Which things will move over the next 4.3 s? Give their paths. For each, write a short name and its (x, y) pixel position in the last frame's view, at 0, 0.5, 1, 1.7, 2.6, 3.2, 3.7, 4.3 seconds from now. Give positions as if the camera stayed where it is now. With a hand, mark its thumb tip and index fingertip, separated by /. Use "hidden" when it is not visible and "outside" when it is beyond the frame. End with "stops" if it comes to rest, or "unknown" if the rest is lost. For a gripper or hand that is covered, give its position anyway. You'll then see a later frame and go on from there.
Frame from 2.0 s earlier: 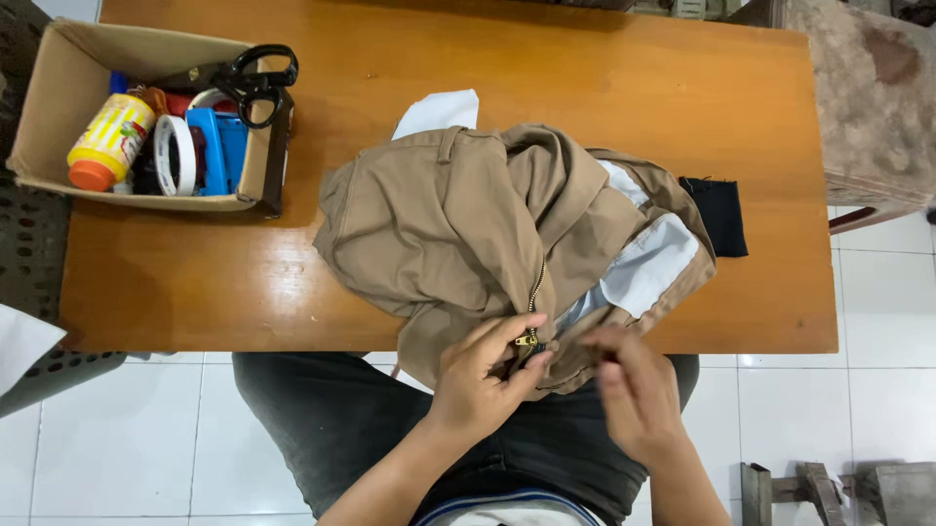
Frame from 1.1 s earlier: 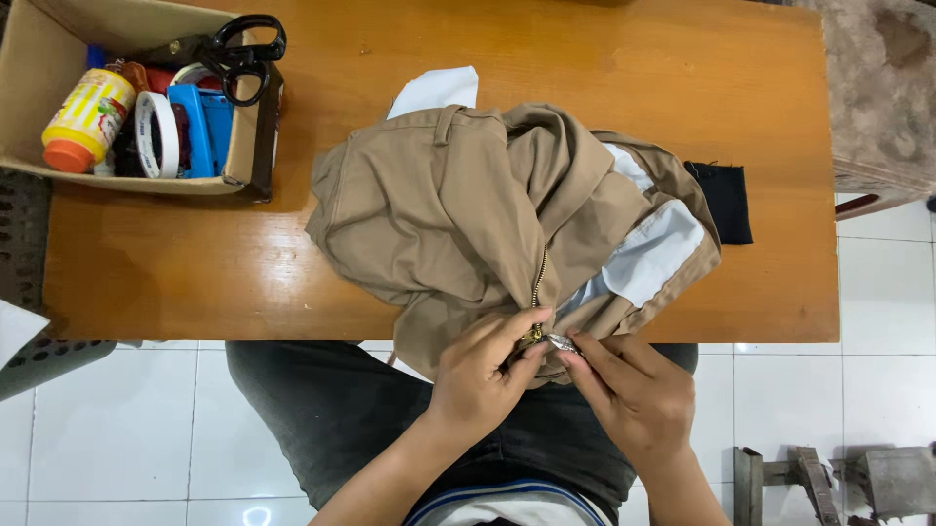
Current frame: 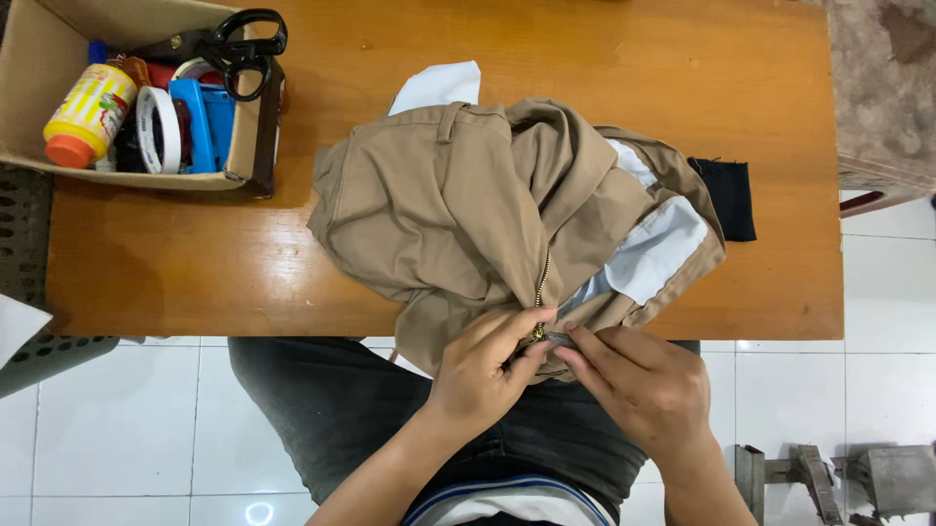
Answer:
red-handled thread snips: (565, 340) (567, 341) (583, 348) (573, 346) (623, 354) (600, 332) (602, 323) (636, 295)
left hand: (545, 338)/(551, 309) (543, 339)/(551, 312) (541, 347)/(547, 312) (539, 343)/(548, 312) (545, 346)/(547, 311) (541, 343)/(543, 298) (556, 354)/(519, 305) (553, 319)/(545, 306)
right hand: (563, 351)/(572, 329) (562, 349)/(569, 331) (560, 361)/(567, 333) (563, 354)/(564, 341) (605, 372)/(597, 335) (541, 332)/(557, 323) (541, 325)/(559, 316) (601, 302)/(612, 313)

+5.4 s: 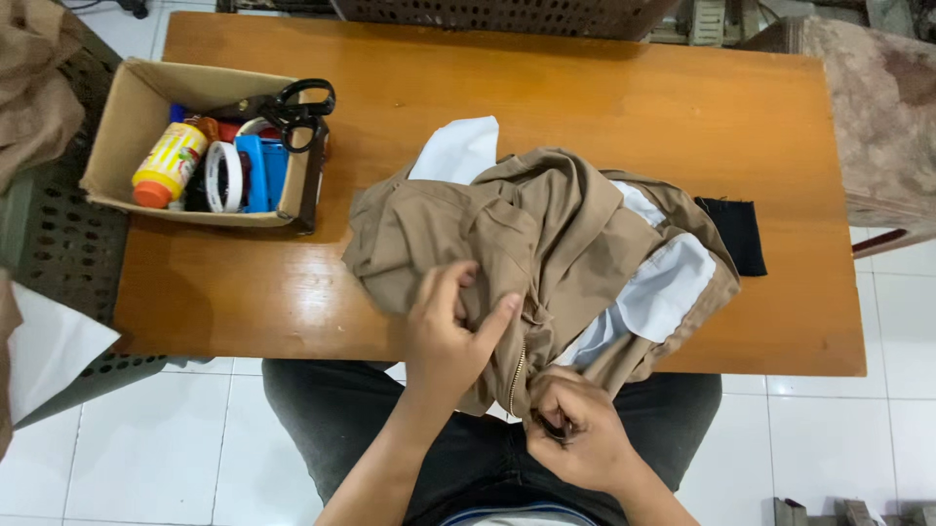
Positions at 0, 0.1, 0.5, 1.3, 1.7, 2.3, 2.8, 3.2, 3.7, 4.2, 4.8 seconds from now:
red-handled thread snips: (556, 428) (558, 419) (594, 338) (635, 329) (646, 357) (610, 319) (611, 404) (597, 388) (590, 382) (590, 377) (585, 390)
left hand: (512, 298)/(479, 268) (490, 294)/(489, 297) (477, 309)/(491, 316) (492, 317)/(495, 327) (557, 361)/(577, 285) (564, 382)/(569, 317) (557, 387)/(553, 337) (555, 385)/(554, 339) (554, 380)/(554, 334) (555, 377)/(554, 331) (552, 380)/(552, 344)
right hand: (530, 415)/(564, 423) (531, 414)/(567, 411) (543, 335)/(578, 351) (580, 317)/(622, 344) (590, 351)/(634, 374) (563, 317)/(596, 333) (596, 414)/(615, 375) (583, 398)/(596, 363) (577, 393)/(588, 360) (577, 389)/(590, 356) (569, 395)/(585, 374)

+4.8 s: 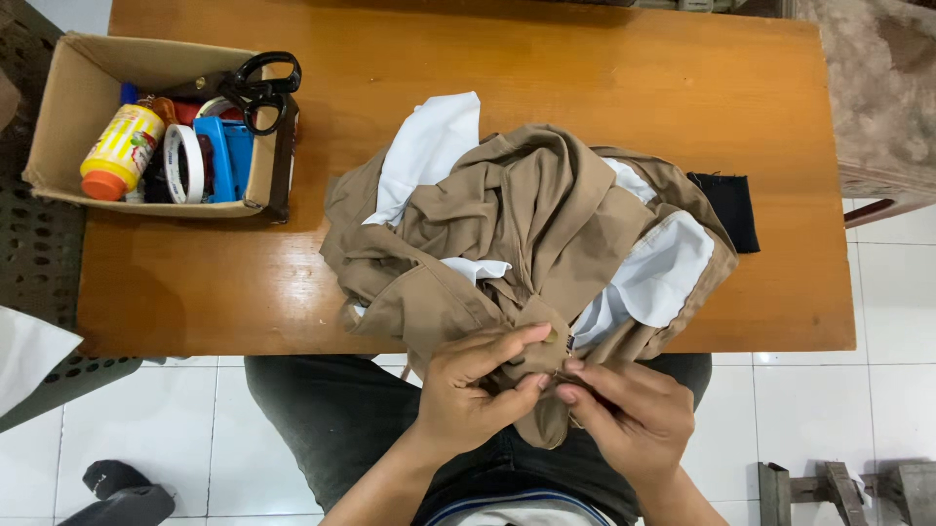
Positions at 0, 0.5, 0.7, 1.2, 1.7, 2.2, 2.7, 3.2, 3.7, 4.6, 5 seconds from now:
red-handled thread snips: (578, 383) (624, 390) (619, 386) (621, 392) (628, 373) (604, 417) (581, 385) (613, 396) (597, 386) (582, 389) (573, 390)
left hand: (543, 374)/(542, 337) (544, 371)/(545, 327) (543, 368)/(540, 323) (548, 369)/(548, 323) (554, 363)/(549, 318) (550, 355)/(546, 318) (553, 352)/(557, 318) (553, 355)/(551, 321) (554, 354)/(557, 325) (543, 358)/(537, 314) (535, 355)/(536, 316)
right hand: (561, 388)/(577, 366) (634, 370)/(643, 342) (580, 383)/(588, 358) (554, 380)/(577, 342) (591, 344)/(589, 346) (578, 376)/(582, 371) (568, 356)/(584, 358) (574, 363)/(590, 353) (575, 356)/(584, 355) (574, 389)/(586, 367) (564, 386)/(580, 368)

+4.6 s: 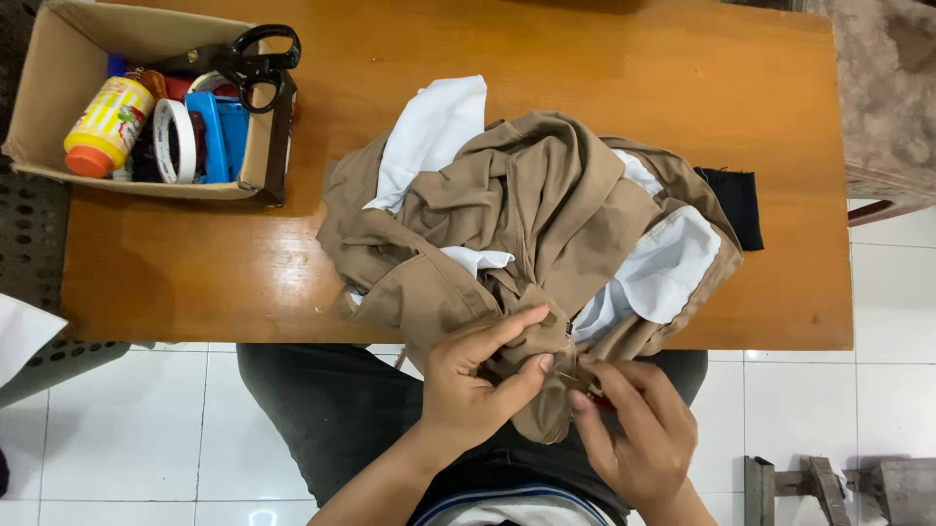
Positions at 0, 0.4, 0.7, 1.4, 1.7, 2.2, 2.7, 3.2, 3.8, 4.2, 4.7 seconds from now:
red-handled thread snips: (588, 387) (578, 388) (574, 380) (612, 406) (608, 399) (603, 390) (654, 387) (608, 382) (587, 386) (567, 371) (557, 372)
left hand: (549, 355)/(545, 310) (541, 352)/(543, 312) (541, 352)/(542, 312) (540, 353)/(539, 313) (552, 357)/(537, 310) (531, 355)/(546, 314) (531, 348)/(541, 310) (539, 351)/(549, 317) (527, 341)/(537, 326) (532, 348)/(545, 340) (532, 349)/(547, 343)
right hand: (579, 387)/(592, 365) (569, 384)/(586, 366) (568, 379)/(580, 364) (577, 381)/(592, 361) (582, 392)/(606, 346) (557, 365)/(573, 342) (629, 344)/(607, 356) (578, 358)/(568, 356) (559, 385)/(579, 354) (559, 386)/(557, 356) (554, 387)/(552, 360)

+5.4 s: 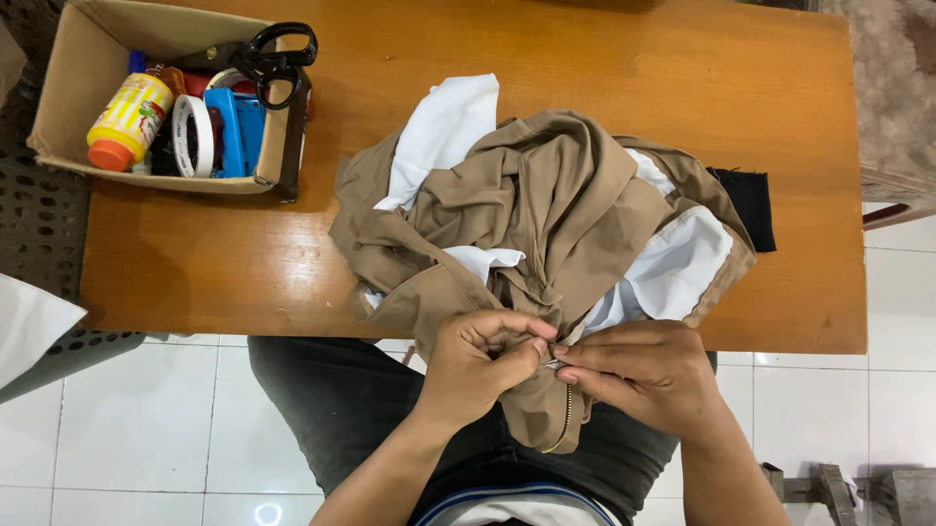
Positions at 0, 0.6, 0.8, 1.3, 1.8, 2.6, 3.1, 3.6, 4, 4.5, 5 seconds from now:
red-handled thread snips: (563, 365) (603, 390) (630, 366) (611, 380) (612, 380) (585, 384) (557, 362) (550, 358) (547, 354) (591, 351) (631, 348)
left hand: (541, 343)/(553, 337) (543, 340)/(555, 329) (533, 337)/(546, 331) (544, 336)/(544, 313) (543, 337)/(539, 329) (540, 326)/(547, 322) (540, 327)/(549, 318) (539, 325)/(546, 316) (538, 322)/(545, 314) (537, 328)/(548, 322) (527, 343)/(550, 315)
right hand: (562, 380)/(559, 356) (544, 406)/(545, 367) (572, 362)/(607, 356) (558, 369)/(565, 358) (560, 364)/(566, 354) (554, 390)/(563, 348) (548, 364)/(559, 343) (545, 362)/(548, 339) (544, 354)/(547, 336) (563, 370)/(552, 351) (573, 355)/(562, 363)

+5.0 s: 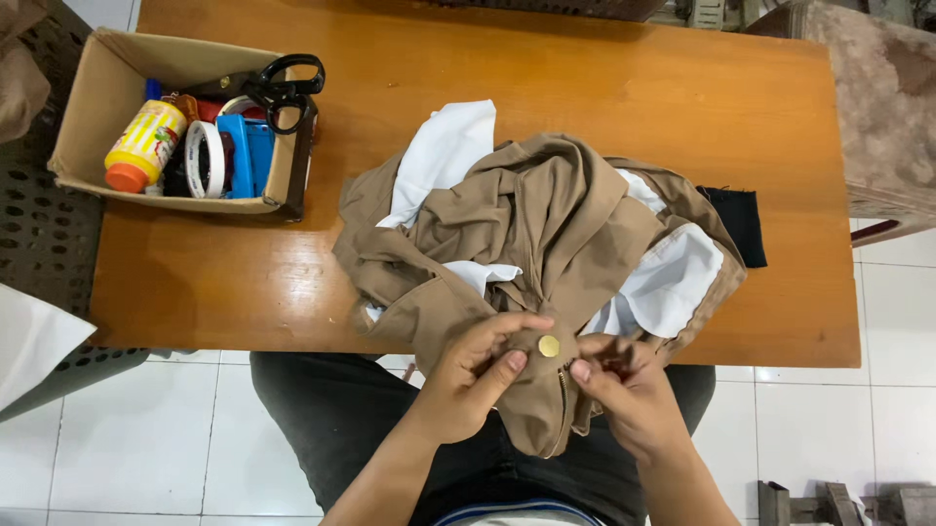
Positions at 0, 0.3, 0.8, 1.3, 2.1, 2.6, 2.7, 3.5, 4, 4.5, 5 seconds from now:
red-handled thread snips: (626, 358) (627, 380) (630, 388) (628, 377) (644, 380) (749, 392) (737, 363) (719, 388) (625, 288) (562, 308) (624, 374)
left hand: (524, 353)/(547, 327) (542, 375)/(542, 326) (570, 394)/(567, 347) (566, 384)/(568, 347) (529, 361)/(533, 313) (507, 323)/(482, 257) (493, 320)/(472, 262) (510, 289)/(496, 296) (552, 392)/(560, 384) (546, 369)/(551, 376) (545, 366)/(543, 364)
right hand: (570, 366)/(560, 374) (581, 379)/(570, 373) (577, 381)/(577, 398) (597, 359)/(604, 402) (598, 366)/(597, 360) (711, 373)/(710, 367) (694, 344)/(698, 352) (679, 366)/(690, 360) (601, 279)/(590, 278) (541, 303)/(535, 303) (621, 388)/(610, 344)

